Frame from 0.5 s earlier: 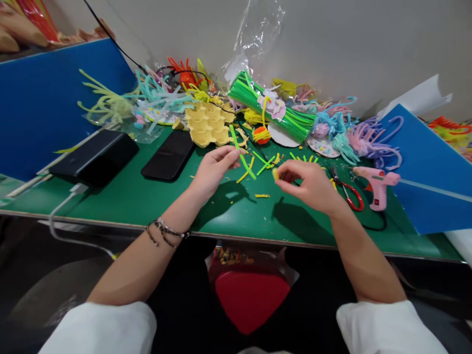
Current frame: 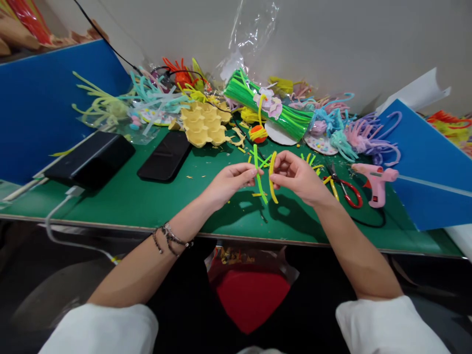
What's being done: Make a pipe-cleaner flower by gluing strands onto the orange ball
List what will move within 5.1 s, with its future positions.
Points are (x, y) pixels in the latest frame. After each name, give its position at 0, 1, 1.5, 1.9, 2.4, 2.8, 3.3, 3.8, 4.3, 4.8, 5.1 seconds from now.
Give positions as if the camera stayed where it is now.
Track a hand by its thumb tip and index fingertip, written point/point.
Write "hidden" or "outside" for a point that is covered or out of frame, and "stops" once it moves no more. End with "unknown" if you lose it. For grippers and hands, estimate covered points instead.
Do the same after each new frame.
long green pipe-cleaner strand: (258, 175) (230, 153) (231, 155) (253, 174) (258, 179) stops
yellow pipe-cleaner strand: (271, 177) (261, 189) (257, 194) (257, 194) (257, 194) (257, 194) (257, 194) (257, 194) (257, 194) hidden hidden
yellow pipe-cleaner strand: (244, 171) (244, 171) (275, 146) (276, 172) (274, 177) (270, 179) (270, 181) (269, 181) stops
left hand: (260, 172)/(260, 175) (231, 148)/(232, 151) (233, 149)/(235, 153) (258, 170)/(258, 173) (263, 175)/(261, 179) (264, 177)/(262, 180) (267, 178)/(262, 183) (267, 179)/(262, 182) (267, 179)/(262, 180) (269, 184)/(261, 178) (270, 184)/(258, 180)
right hand: (269, 179)/(278, 169) (247, 175)/(243, 175) (271, 145)/(274, 148) (271, 174)/(273, 169) (268, 176)/(276, 177) (262, 181)/(271, 181) (263, 179)/(271, 179) (261, 178)/(270, 178) (260, 178)/(270, 178) (258, 178)/(269, 179) (256, 179)/(266, 180)

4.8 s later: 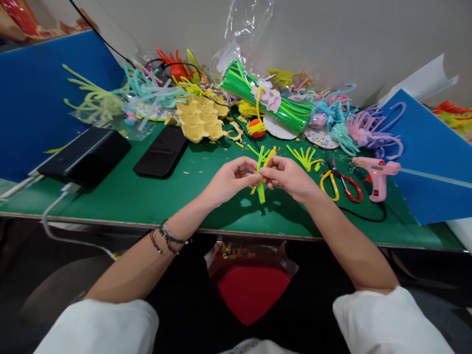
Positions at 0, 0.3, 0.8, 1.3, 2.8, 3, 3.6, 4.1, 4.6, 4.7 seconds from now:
long green pipe-cleaner strand: (260, 175) (258, 175) (258, 175) (257, 176) (256, 179) (256, 179) (256, 180) (254, 177) (241, 163) (241, 164)
yellow pipe-cleaner strand: (263, 174) (262, 174) (261, 174) (260, 175) (259, 177) (259, 177) (259, 178) (257, 176) (243, 160) (243, 161)
left hand: (266, 178)/(258, 172) (267, 178)/(256, 174) (265, 177)/(257, 181) (264, 179)/(257, 185) (264, 181)/(257, 186) (266, 181)/(257, 186) (265, 183)/(259, 188) (266, 180)/(253, 183) (253, 159)/(240, 168) (253, 160)/(240, 169)
right hand: (255, 173)/(266, 174) (253, 173)/(264, 175) (252, 170)/(265, 175) (253, 170)/(263, 173) (253, 174)/(264, 175) (254, 173)/(264, 174) (254, 174)/(261, 172) (258, 167)/(264, 169) (249, 196)/(263, 187) (248, 194)/(263, 188)

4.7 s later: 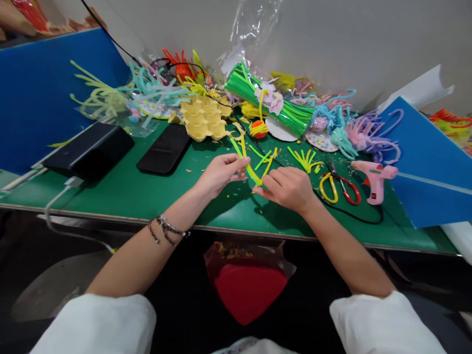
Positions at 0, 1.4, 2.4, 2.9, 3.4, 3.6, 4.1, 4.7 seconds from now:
long green pipe-cleaner strand: (244, 163) (244, 162) (242, 162) (227, 156) (232, 161) (236, 168) (245, 173) (261, 193)
yellow pipe-cleaner strand: (268, 169) (268, 169) (268, 169) (268, 169) (268, 169) (268, 169) (281, 167) (277, 197)
yellow pipe-cleaner strand: (246, 160) (246, 160) (243, 159) (229, 154) (234, 159) (238, 166) (247, 171) (264, 190)
left hand: (256, 160)/(243, 168) (252, 158)/(243, 167) (249, 157)/(241, 164) (233, 155)/(230, 158) (240, 162)/(236, 165) (245, 167)/(238, 171) (253, 172)/(247, 177) (273, 196)/(265, 196)
right hand: (250, 193)/(264, 188) (260, 181)/(266, 177) (268, 177)/(275, 167) unknown

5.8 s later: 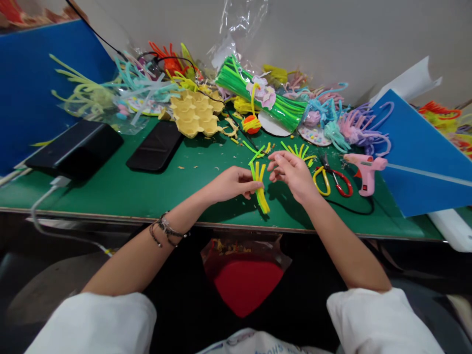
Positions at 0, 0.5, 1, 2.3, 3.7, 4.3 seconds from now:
pink hot glue gun: (367, 167) (367, 167) (367, 167) hidden (299, 168) (301, 168)
long green pipe-cleaner strand: (257, 189) (257, 189) (252, 182) (230, 160) (234, 159) (231, 156)
yellow pipe-cleaner strand: (262, 186) (262, 189) (277, 180) (257, 199) stops
yellow pipe-cleaner strand: (259, 187) (259, 187) (254, 181) (232, 158) (234, 156) (231, 154)
left hand: (265, 187)/(256, 192) (266, 187)/(256, 193) (263, 182)/(258, 187) (239, 157)/(236, 162) (240, 156)/(238, 160) (237, 154)/(236, 157)
right hand: (270, 154)/(269, 160) (258, 172)/(262, 173) (275, 161)/(276, 166) unknown

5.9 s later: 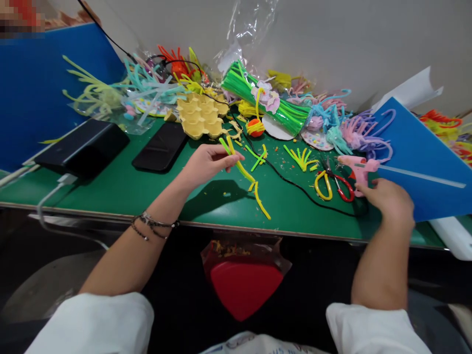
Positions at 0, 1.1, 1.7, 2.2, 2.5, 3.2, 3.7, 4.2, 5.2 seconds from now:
long green pipe-cleaner strand: (236, 160) (252, 181) (257, 187) (261, 191) (262, 191) (262, 190) (263, 189) (259, 187) (262, 181)
yellow pipe-cleaner strand: (237, 158) (254, 179) (259, 187) (264, 191) (264, 190) (264, 189) (265, 187) (262, 186) (265, 178)
short green pipe-cleaner strand: (258, 161) (278, 157) (271, 192) (270, 195) (268, 196) (266, 196) (265, 195) (263, 193) (267, 187)
left hand: (241, 158)/(237, 166) (259, 177)/(258, 183) (265, 185)/(257, 192) (270, 188)/(258, 197) (271, 188)/(260, 196) (271, 187)/(259, 194) (270, 193)/(267, 194) (272, 193)/(263, 194) (268, 186)/(260, 186)
right hand: (355, 187)/(365, 193) (279, 151)/(274, 155) (269, 177)/(266, 186) (265, 182)/(267, 182) (263, 185)/(269, 184) (264, 187)/(269, 186) (265, 183)/(269, 186) (267, 181)/(271, 181) (266, 180)/(270, 182)

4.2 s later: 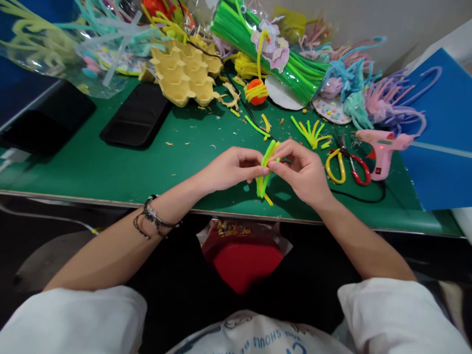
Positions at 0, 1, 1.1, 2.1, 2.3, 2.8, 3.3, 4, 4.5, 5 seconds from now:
long green pipe-cleaner strand: (261, 168) (264, 160) (263, 161) (263, 163) (263, 164) (262, 164) (264, 166) (259, 165) (248, 143) (239, 133)
yellow pipe-cleaner strand: (265, 167) (268, 157) (268, 158) (266, 161) (266, 162) (266, 162) (267, 164) (262, 163) (249, 139) (241, 129)
short green pipe-cleaner strand: (266, 176) (271, 169) (272, 168) (270, 171) (270, 172) (269, 172) (270, 173) (266, 171) (256, 148) (249, 138)
left hand: (277, 176)/(265, 176) (272, 167)/(262, 166) (272, 165)/(263, 166) (273, 166)/(264, 167) (273, 166)/(263, 167) (274, 164)/(264, 165) (277, 172)/(265, 167) (273, 170)/(265, 168) (258, 143)/(253, 141) (250, 131)/(244, 130)
right hand: (271, 160)/(276, 161) (270, 159)/(274, 162) (270, 158)/(276, 162) (271, 157)/(270, 160) (270, 157)/(271, 160) (269, 159)/(270, 157) (265, 162)/(273, 162) (271, 161)/(281, 165) (381, 162)/(393, 165) unknown

